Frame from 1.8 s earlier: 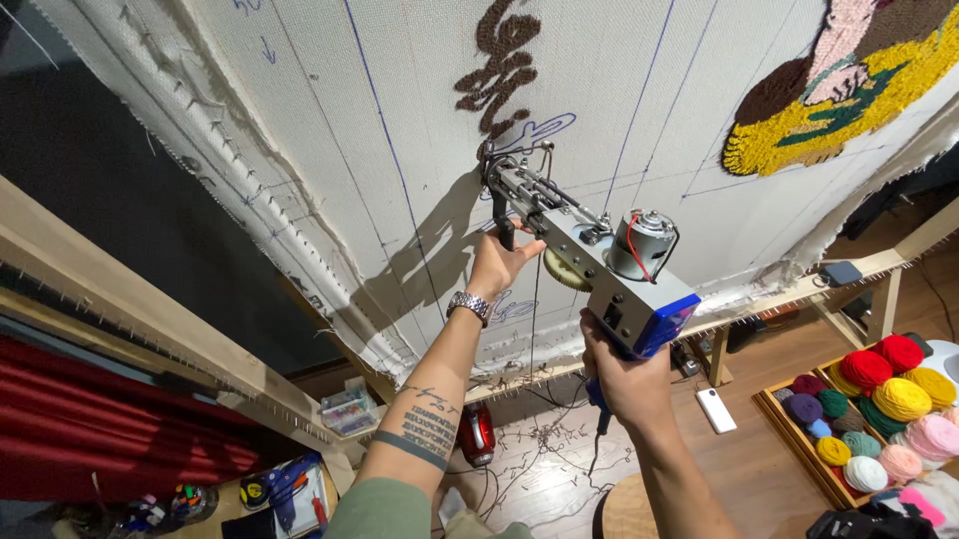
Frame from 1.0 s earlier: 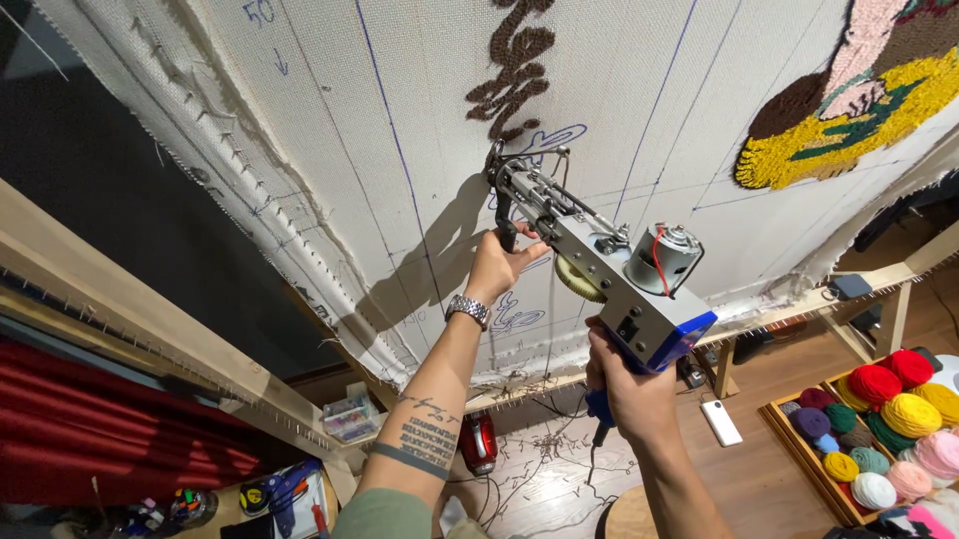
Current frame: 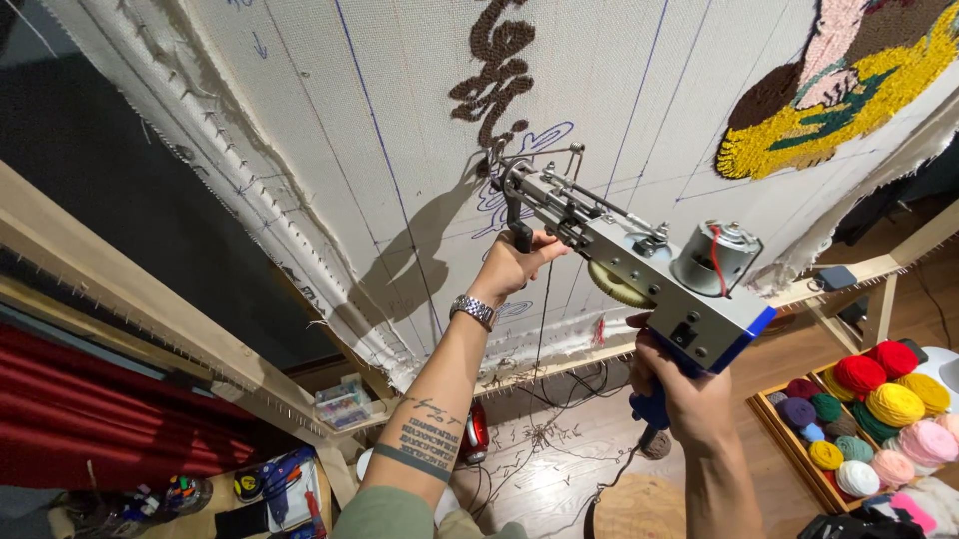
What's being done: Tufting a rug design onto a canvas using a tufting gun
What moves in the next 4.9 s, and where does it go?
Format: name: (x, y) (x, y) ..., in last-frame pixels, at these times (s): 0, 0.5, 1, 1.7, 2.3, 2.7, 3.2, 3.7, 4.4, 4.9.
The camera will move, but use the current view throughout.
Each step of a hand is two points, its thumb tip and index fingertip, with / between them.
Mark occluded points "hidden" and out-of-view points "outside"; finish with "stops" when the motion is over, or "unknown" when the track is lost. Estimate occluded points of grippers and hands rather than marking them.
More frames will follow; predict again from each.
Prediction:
silver and blue tufting gun: (650, 279) (673, 278) (684, 286) (676, 290) (664, 304) (652, 303) (656, 301) (656, 298) (642, 292) (628, 284)
left hand: (566, 248)/(560, 248) (567, 228)/(568, 226) (475, 175)/(498, 186) (493, 183)/(482, 189) (462, 178)/(465, 184) (478, 179)/(477, 172) (488, 178)/(482, 167) (476, 167)/(473, 164) (546, 265)/(542, 259) (561, 265)/(518, 281)
right hand: (640, 347)/(636, 328) (650, 343)/(657, 354) (663, 350)/(668, 364) (659, 355)/(661, 346) (654, 367)/(646, 347) (643, 370)/(636, 348) (647, 368)/(643, 347) (648, 368)/(645, 349) (637, 362)/(634, 349) (627, 352)/(625, 345)

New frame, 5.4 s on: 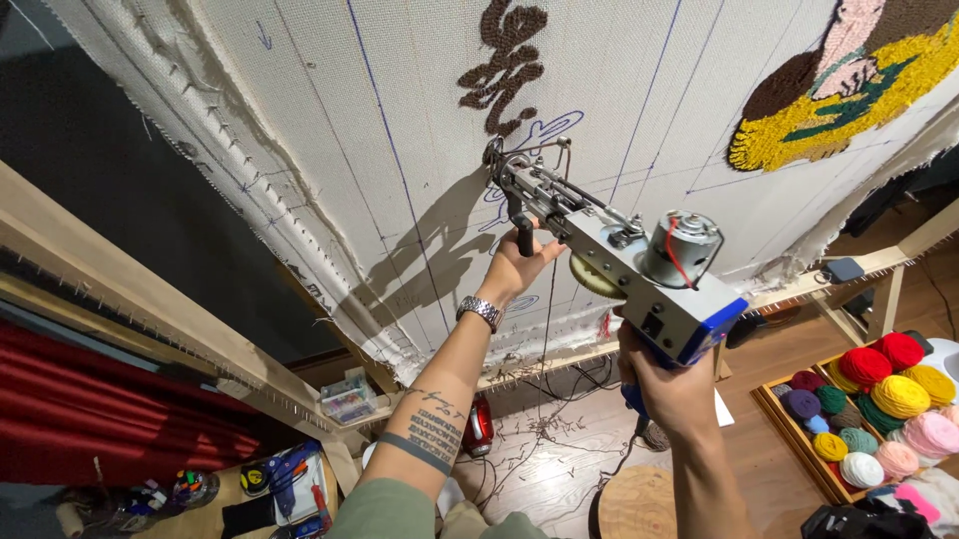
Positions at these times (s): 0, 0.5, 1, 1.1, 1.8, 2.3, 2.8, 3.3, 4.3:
silver and blue tufting gun: (626, 268) (603, 256) (637, 279) (643, 286) (629, 276) (597, 255) (597, 245) (602, 243) (683, 270)
left hand: (556, 253)/(543, 240) (543, 230)/(532, 231) (566, 253)/(561, 239) (571, 261)/(566, 247) (562, 258)/(556, 246) (539, 230)/(532, 222) (537, 219)/(534, 213) (544, 218)/(540, 211) (587, 232)/(579, 240)
right hand: (624, 343)/(622, 333) (589, 310)/(589, 302) (634, 341)/(632, 350) (637, 336)/(635, 358) (626, 345)/(627, 357) (587, 316)/(586, 311) (584, 297)/(577, 288) (588, 301)/(580, 293) (678, 345)/(672, 325)

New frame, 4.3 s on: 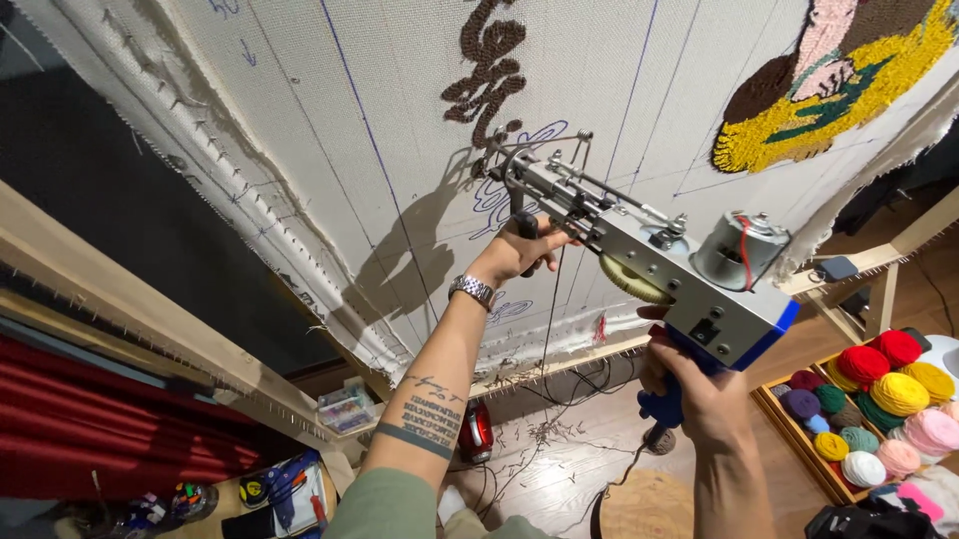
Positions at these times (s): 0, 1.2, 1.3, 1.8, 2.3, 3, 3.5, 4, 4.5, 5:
silver and blue tufting gun: (661, 269) (664, 289) (651, 284) (634, 278) (630, 276) (604, 263) (583, 248) (587, 236) (603, 249) (654, 276)
left hand: (569, 235)/(562, 243) (523, 255)/(523, 225) (542, 263)/(531, 242) (562, 256)/(558, 254) (556, 263)/(527, 267) (551, 248)/(541, 240) (533, 226)/(524, 219) (538, 209)/(527, 198) (546, 229)/(540, 210) (572, 243)/(570, 241)
right hand: (654, 343)/(649, 324) (666, 358)/(660, 327) (656, 357)/(644, 330) (640, 351)/(639, 333) (634, 346)/(629, 321) (602, 323)/(608, 316) (568, 308)/(568, 301) (573, 299)/(565, 291) (595, 305)/(587, 295) (655, 349)/(645, 314)

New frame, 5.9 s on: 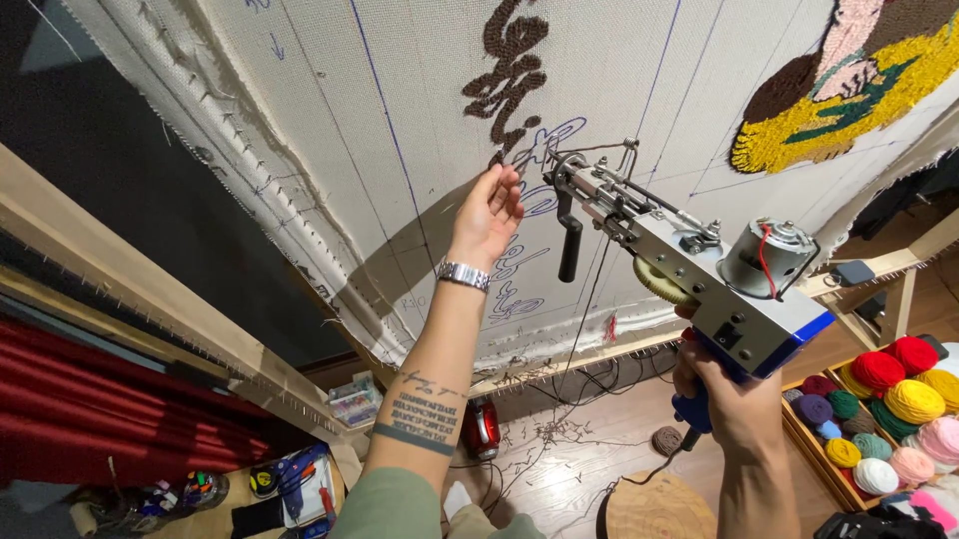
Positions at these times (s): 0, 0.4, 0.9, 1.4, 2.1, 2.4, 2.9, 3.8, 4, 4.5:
silver and blue tufting gun: (692, 274) (691, 275) (684, 279) (665, 276) (659, 271) (651, 264) (621, 253) (599, 237) (603, 235) (643, 256)
left hand: (500, 169)/(510, 170) (510, 173)/(511, 178) (523, 221)/(523, 212) (576, 247)/(566, 266) (581, 258)/(578, 255) (582, 262)/(576, 251) (571, 245)/(562, 236) (551, 211)/(545, 201) (556, 211)/(542, 204) (571, 239)/(568, 225)
right hand: (692, 340)/(683, 308) (688, 342)/(682, 312) (681, 349)/(675, 319) (667, 352)/(660, 327) (656, 340)/(648, 324) (647, 334)/(642, 329) (615, 315)/(620, 319) (586, 292)/(579, 288) (591, 292)/(581, 288) (637, 320)/(634, 318)

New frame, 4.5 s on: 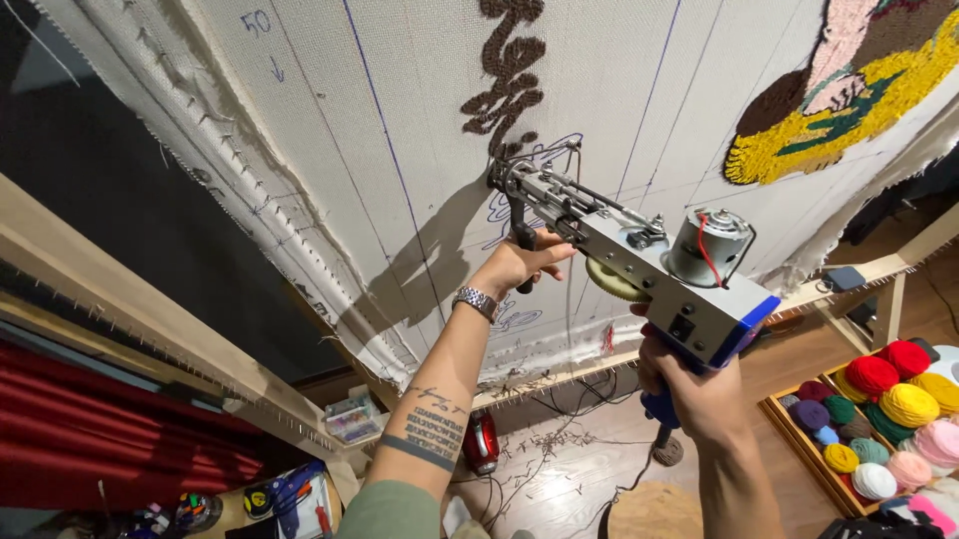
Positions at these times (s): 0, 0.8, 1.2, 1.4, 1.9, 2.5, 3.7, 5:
silver and blue tufting gun: (646, 269) (669, 294) (651, 282) (649, 282) (622, 265) (598, 249) (690, 291) (713, 291)
left hand: (572, 252)/(568, 238) (585, 276)/(582, 282) (574, 272)/(570, 275) (567, 277)/(566, 269) (565, 253)/(558, 242) (542, 230)/(538, 222) (590, 254)/(589, 248) (619, 263)/(613, 265)
right hand: (643, 335)/(640, 333) (678, 373)/(668, 337) (659, 357)/(651, 330) (655, 356)/(650, 351) (625, 331)/(623, 335) (604, 304)/(597, 299) (699, 372)/(689, 339) (713, 373)/(695, 336)

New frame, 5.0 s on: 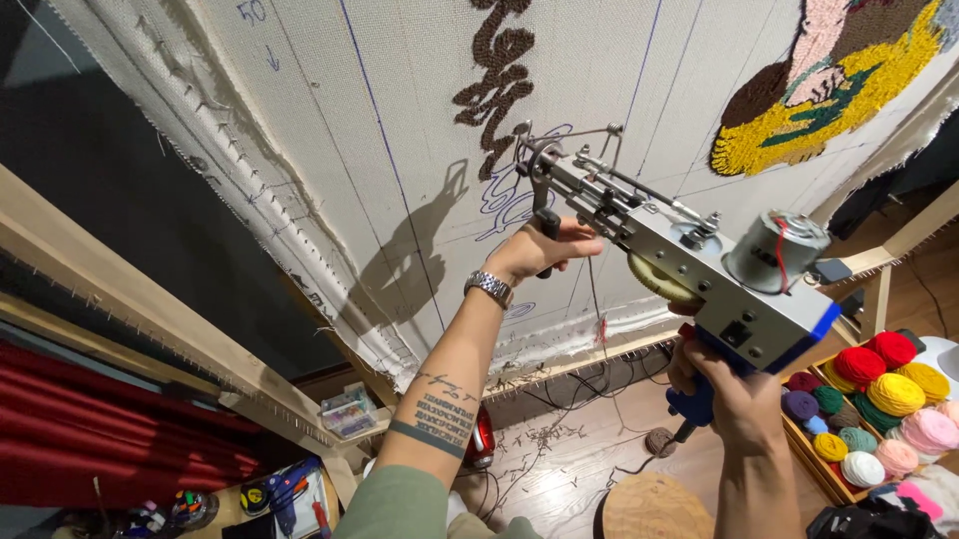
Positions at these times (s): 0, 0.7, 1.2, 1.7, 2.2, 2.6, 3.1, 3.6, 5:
silver and blue tufting gun: (691, 269) (647, 262) (623, 251) (591, 242) (594, 233) (609, 242) (670, 265) (698, 270) (685, 278)
left hand: (602, 246)/(597, 249) (574, 259)/(568, 248) (565, 239)/(558, 233) (539, 222)/(536, 220) (542, 208)/(539, 204) (546, 218)/(542, 208) (593, 236)/(595, 247) (510, 183)/(526, 187) (489, 170)/(488, 166)
right hand: (690, 346)/(674, 312) (650, 333)/(643, 324) (619, 310)/(616, 309) (586, 294)/(579, 291) (588, 293)/(582, 282) (606, 301)/(600, 302) (676, 339)/(670, 321) (696, 346)/(694, 329) (682, 351)/(670, 319)

